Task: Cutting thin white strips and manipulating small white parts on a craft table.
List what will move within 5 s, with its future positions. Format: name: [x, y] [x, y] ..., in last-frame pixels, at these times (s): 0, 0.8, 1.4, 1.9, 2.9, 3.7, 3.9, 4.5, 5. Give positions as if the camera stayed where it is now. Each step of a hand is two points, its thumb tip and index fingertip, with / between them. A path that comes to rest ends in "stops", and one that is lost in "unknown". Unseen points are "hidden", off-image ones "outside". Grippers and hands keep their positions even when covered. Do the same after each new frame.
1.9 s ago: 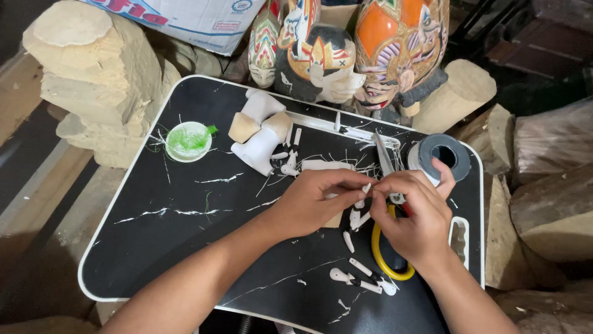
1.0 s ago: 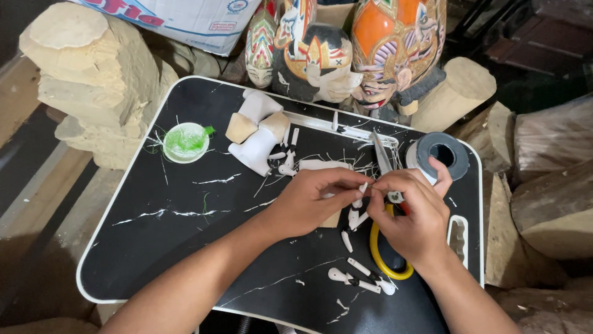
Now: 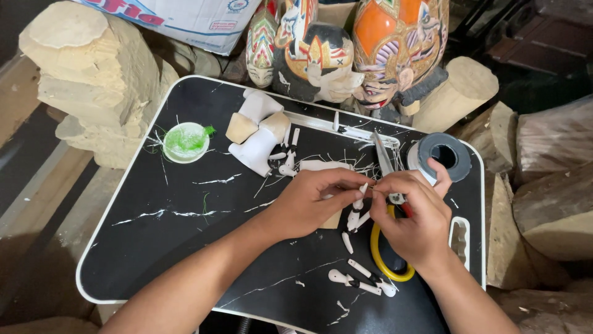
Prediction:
right hand: [374, 187]/[377, 191] [375, 186]/[376, 191] [375, 186]/[376, 191] [374, 186]/[377, 191] [371, 186]/[374, 188] [367, 187]/[373, 187] [367, 188]/[372, 189] [370, 196]/[375, 174] [369, 196]/[371, 184]

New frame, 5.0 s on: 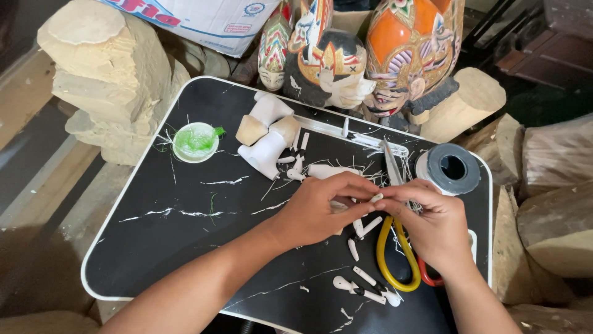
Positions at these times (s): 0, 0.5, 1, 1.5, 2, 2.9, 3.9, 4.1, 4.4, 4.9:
white jointed puppet arm: [368, 206] [366, 207] [368, 204] [384, 210] [390, 213] [401, 219] [403, 220] [400, 219] [401, 218] [391, 215]
left hand: [374, 210]/[378, 189] [368, 197]/[372, 190] [363, 191]/[367, 188] [365, 194]/[368, 188] [366, 196]/[372, 188] [366, 222]/[370, 206] [364, 192]/[366, 191] [363, 183]/[368, 187] [364, 188]/[360, 185] [362, 180]/[369, 175]
right hand: [377, 204]/[380, 192] [376, 202]/[377, 191] [372, 204]/[376, 191] [386, 196]/[383, 188] [387, 195]/[385, 194] [409, 180]/[410, 182] [407, 180]/[406, 183] [407, 180]/[405, 181] [407, 178]/[407, 178] [396, 181]/[397, 180]

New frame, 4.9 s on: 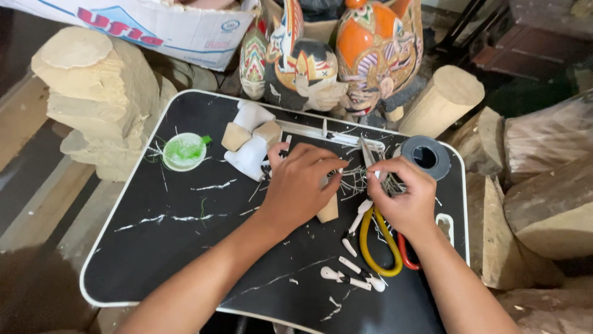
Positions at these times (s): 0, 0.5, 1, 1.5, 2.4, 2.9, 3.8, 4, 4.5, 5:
white jointed puppet arm: [367, 203] [359, 199] [359, 199] [357, 201] [356, 202] [354, 201] [352, 201] [351, 202] [349, 190] [346, 189]
right hand: [370, 171]/[370, 170] [361, 171]/[359, 169] [360, 171]/[357, 168] [358, 172]/[355, 169] [354, 172]/[352, 171] [355, 172]/[352, 170] [352, 172]/[350, 170] [348, 175]/[345, 170] [348, 180]/[354, 162] [349, 184]/[352, 169]

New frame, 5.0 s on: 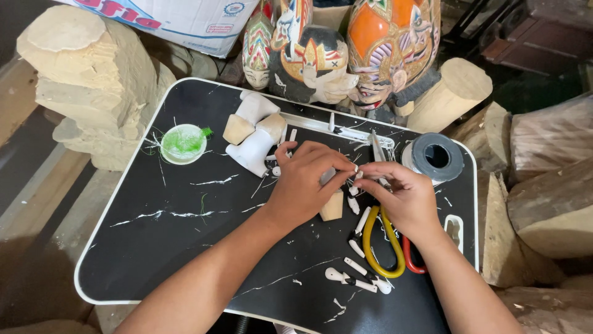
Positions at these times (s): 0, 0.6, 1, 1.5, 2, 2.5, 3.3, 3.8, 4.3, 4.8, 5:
gray spool of white thread: [434, 159] [434, 159] [434, 159] [434, 159] [434, 159] [434, 159] [434, 159] [433, 161] [502, 130] [554, 147] [563, 159]
white jointed puppet arm: [355, 189] [355, 185] [356, 187] [354, 198] [357, 200] stops
thin white thread strand: hidden hidden hidden hidden hidden [366, 178] [372, 176] [400, 173] [431, 169] [446, 169] [455, 170]
left hand: [350, 171]/[350, 168] [350, 178]/[348, 176] [350, 178]/[349, 179] [349, 181]/[349, 183] [348, 184]/[348, 187] [345, 183]/[345, 190] stops
right hand: [358, 184]/[361, 168] [363, 181]/[366, 169] [364, 182]/[364, 172] [365, 185]/[362, 180] [365, 187]/[363, 181] [369, 184]/[366, 174] [379, 178]/[381, 171] [421, 175]/[452, 133] [478, 146]/[543, 130] [521, 157]/outside [537, 170]/outside

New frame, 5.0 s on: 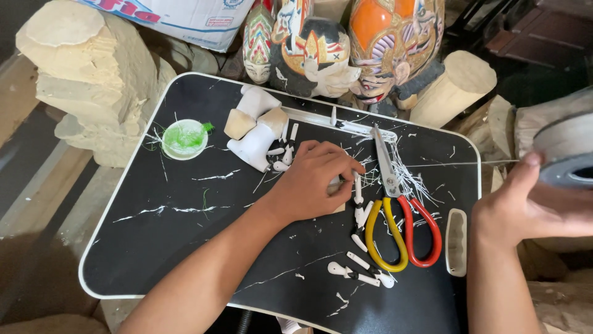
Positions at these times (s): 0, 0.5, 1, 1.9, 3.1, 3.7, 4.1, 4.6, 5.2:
gray spool of white thread: [569, 150] [464, 132] [444, 147] stops
thin white thread strand: [459, 163] hidden hidden [405, 177] [439, 161] [444, 162] [443, 164] [404, 159] [399, 178]
right hand: [542, 162]/outside [444, 139]/[489, 120] [421, 155]/[465, 131] [401, 172]/[400, 173] [449, 164]/[451, 167] [428, 158]/[426, 163] [424, 150]/[430, 149] [430, 160]/[409, 160] [427, 171]/[415, 160]

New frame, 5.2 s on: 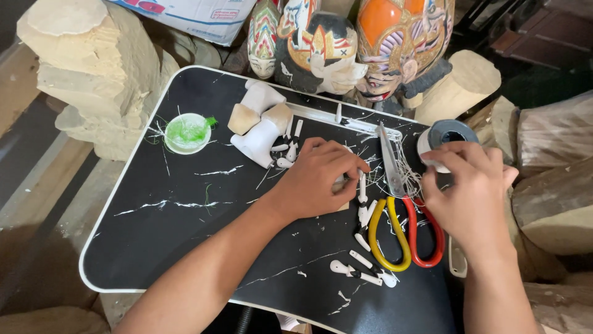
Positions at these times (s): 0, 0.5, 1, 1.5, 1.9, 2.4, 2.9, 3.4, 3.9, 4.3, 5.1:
thin white thread strand: [405, 178] [400, 193] [399, 171] [397, 178] [390, 190] [390, 181] hidden hidden hidden hidden hidden
right hand: [434, 171]/[422, 160] [404, 206]/[398, 200] [415, 178]/[413, 176] [408, 178]/[405, 173] [403, 187]/[394, 182] [403, 195]/[393, 174] [385, 226]/[369, 191] [388, 219]/[376, 204] [382, 231]/[375, 203] [425, 211]/[453, 231] [409, 205]/[411, 191]

